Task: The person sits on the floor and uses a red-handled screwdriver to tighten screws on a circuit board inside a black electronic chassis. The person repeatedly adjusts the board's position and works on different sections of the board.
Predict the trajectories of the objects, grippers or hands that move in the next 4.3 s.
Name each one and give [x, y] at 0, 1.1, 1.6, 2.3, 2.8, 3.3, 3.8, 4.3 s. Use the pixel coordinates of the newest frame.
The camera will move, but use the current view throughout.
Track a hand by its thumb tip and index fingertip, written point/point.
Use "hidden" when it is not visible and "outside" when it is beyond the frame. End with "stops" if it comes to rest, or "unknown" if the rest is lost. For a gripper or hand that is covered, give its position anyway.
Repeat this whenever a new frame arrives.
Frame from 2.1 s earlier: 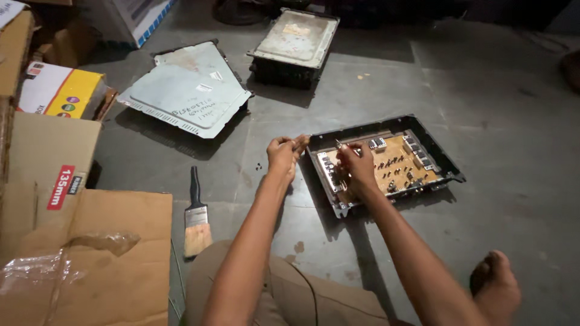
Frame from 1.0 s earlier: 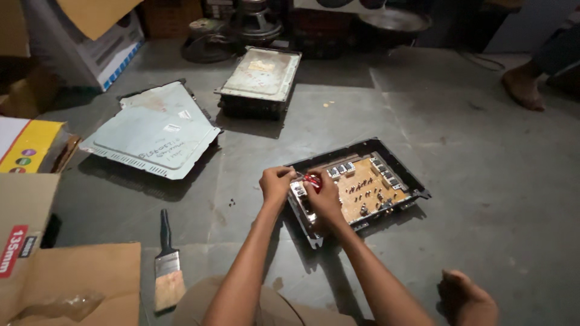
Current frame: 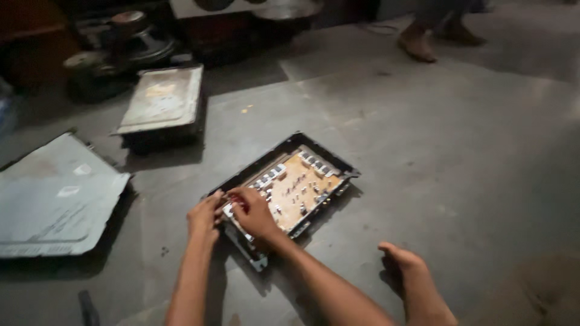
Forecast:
red-handled screwdriver: [239, 204] [231, 210] [233, 217] [248, 192] hidden hidden hidden hidden
left hand: [219, 194]/[221, 196] [218, 199]/[223, 203] [222, 202]/[226, 202] [196, 196]/[202, 199] [181, 196]/[188, 195] [191, 197]/[196, 197] [211, 201]/[206, 190] [216, 201]/[216, 190]
right hand: [235, 202]/[233, 191] [226, 213]/[219, 194] [223, 219]/[218, 200] [238, 198]/[230, 194] [230, 206]/[226, 203] [219, 210]/[219, 196] [215, 206]/[212, 184] [206, 199]/[211, 186]

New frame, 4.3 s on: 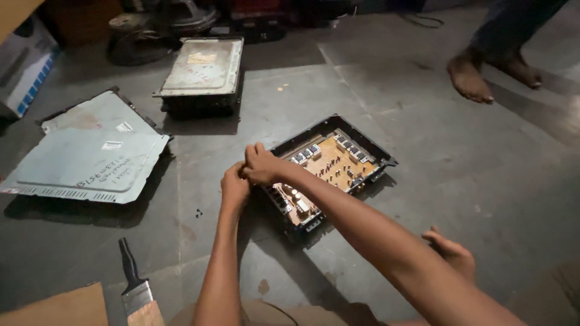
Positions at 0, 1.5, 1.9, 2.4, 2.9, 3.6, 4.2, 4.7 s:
red-handled screwdriver: hidden [254, 172] [252, 172] [253, 172] [253, 171] [253, 168] [252, 171] [285, 172]
left hand: [250, 173]/[251, 162] [252, 179]/[250, 167] [262, 179]/[255, 169] [253, 174]/[251, 166] stops
right hand: [242, 169]/[248, 157] [249, 164]/[264, 159] [249, 170]/[263, 164] [248, 169]/[259, 162] [252, 168]/[264, 160] [249, 167]/[259, 159] [246, 168]/[263, 160] [246, 174]/[256, 166]

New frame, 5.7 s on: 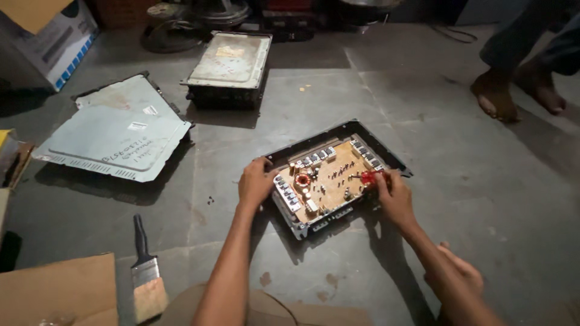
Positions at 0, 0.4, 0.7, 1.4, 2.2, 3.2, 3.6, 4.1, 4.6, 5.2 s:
black electronic chassis with circuit board: [332, 177] [333, 174] [337, 176] [332, 175] [328, 163] [329, 156] [327, 162] [335, 161] stops
red-handled screwdriver: [369, 177] [368, 178] [362, 186] [338, 203] hidden [352, 183] [383, 177] [379, 173] [371, 174] [373, 177]
left hand: [276, 170]/[270, 163] [266, 163]/[260, 156] [266, 164]/[257, 154] [264, 166]/[256, 154] [278, 181]/[274, 187] [308, 181]/[307, 172] [334, 189]/[330, 181] [299, 173]/[307, 168] [316, 174]/[316, 176] [331, 169]/[335, 169]
right hand: [373, 172]/[376, 173] [369, 175]/[374, 176] [369, 175]/[379, 183] [334, 197]/[346, 202] [364, 154]/[377, 158] [346, 186]/[355, 181] [378, 178]/[388, 173] [384, 160]/[388, 166] [376, 163]/[375, 167] [380, 167]/[380, 170]

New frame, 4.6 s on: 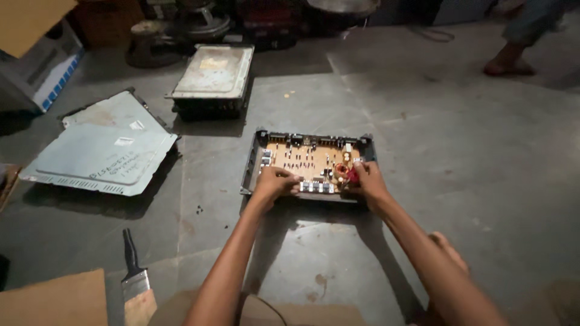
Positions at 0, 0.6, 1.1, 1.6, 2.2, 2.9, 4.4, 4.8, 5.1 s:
red-handled screwdriver: [354, 175] [355, 177] [349, 171] [351, 168] [344, 169] stops
left hand: [298, 178]/[299, 180] [314, 172]/[318, 172] [327, 174]/[330, 178] [325, 169]/[328, 174] [319, 167]/[324, 170] [320, 171]/[323, 172] [323, 174]/[328, 172] [335, 188]/[334, 172] [340, 182]/[335, 170]
right hand: [357, 163]/[357, 167] [361, 167]/[362, 171] [353, 164]/[354, 167] [352, 164]/[355, 165] [342, 168]/[352, 164] [333, 175]/[344, 165] [340, 183]/[344, 165] [333, 175]/[348, 166] [343, 175]/[341, 162]

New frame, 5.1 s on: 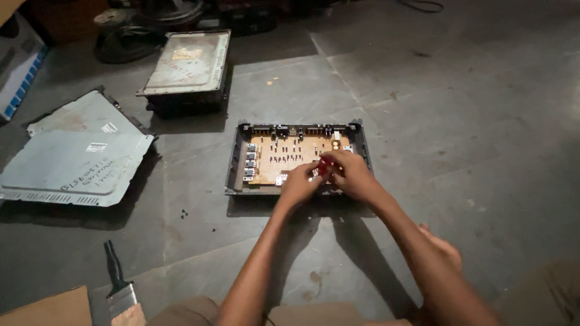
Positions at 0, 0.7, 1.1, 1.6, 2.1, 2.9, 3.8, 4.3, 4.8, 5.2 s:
left hand: [327, 175]/[320, 162] [317, 178]/[317, 163] [317, 177]/[315, 165] [321, 176]/[318, 163] [319, 175]/[318, 162] [324, 173]/[317, 162] [321, 176]/[319, 164] [322, 175]/[319, 165] [322, 175]/[318, 166] [314, 176]/[317, 165]
right hand: [328, 169]/[325, 155] [320, 169]/[332, 158] [321, 166]/[333, 158] [323, 168]/[336, 160] [324, 168]/[330, 158] [328, 169]/[333, 157] [323, 170]/[329, 160] [324, 170]/[329, 159] [325, 173]/[326, 166] [319, 172]/[325, 163]

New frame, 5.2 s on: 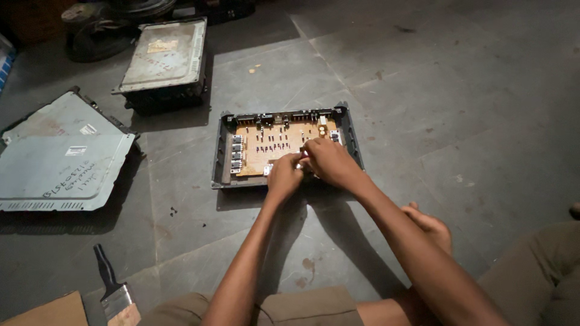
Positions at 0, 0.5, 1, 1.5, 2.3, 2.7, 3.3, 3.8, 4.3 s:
red-handled screwdriver: [304, 156] [308, 153] [313, 158] [302, 150] [304, 147] [307, 149] [342, 125] hidden hidden
left hand: [300, 165]/[303, 154] [264, 157]/[272, 153] [263, 150]/[266, 152] [285, 160]/[289, 156] [286, 155]/[288, 154] [290, 164]/[291, 158] [290, 163]/[290, 160] [307, 172]/[302, 176] [307, 176]/[308, 174]
right hand: [304, 161]/[309, 152] [306, 160]/[310, 153] [311, 154]/[313, 147] [301, 152]/[300, 138] [306, 149]/[303, 136] [306, 151]/[304, 138] [348, 119]/[345, 119] [331, 153]/[329, 151] [325, 177]/[314, 171]

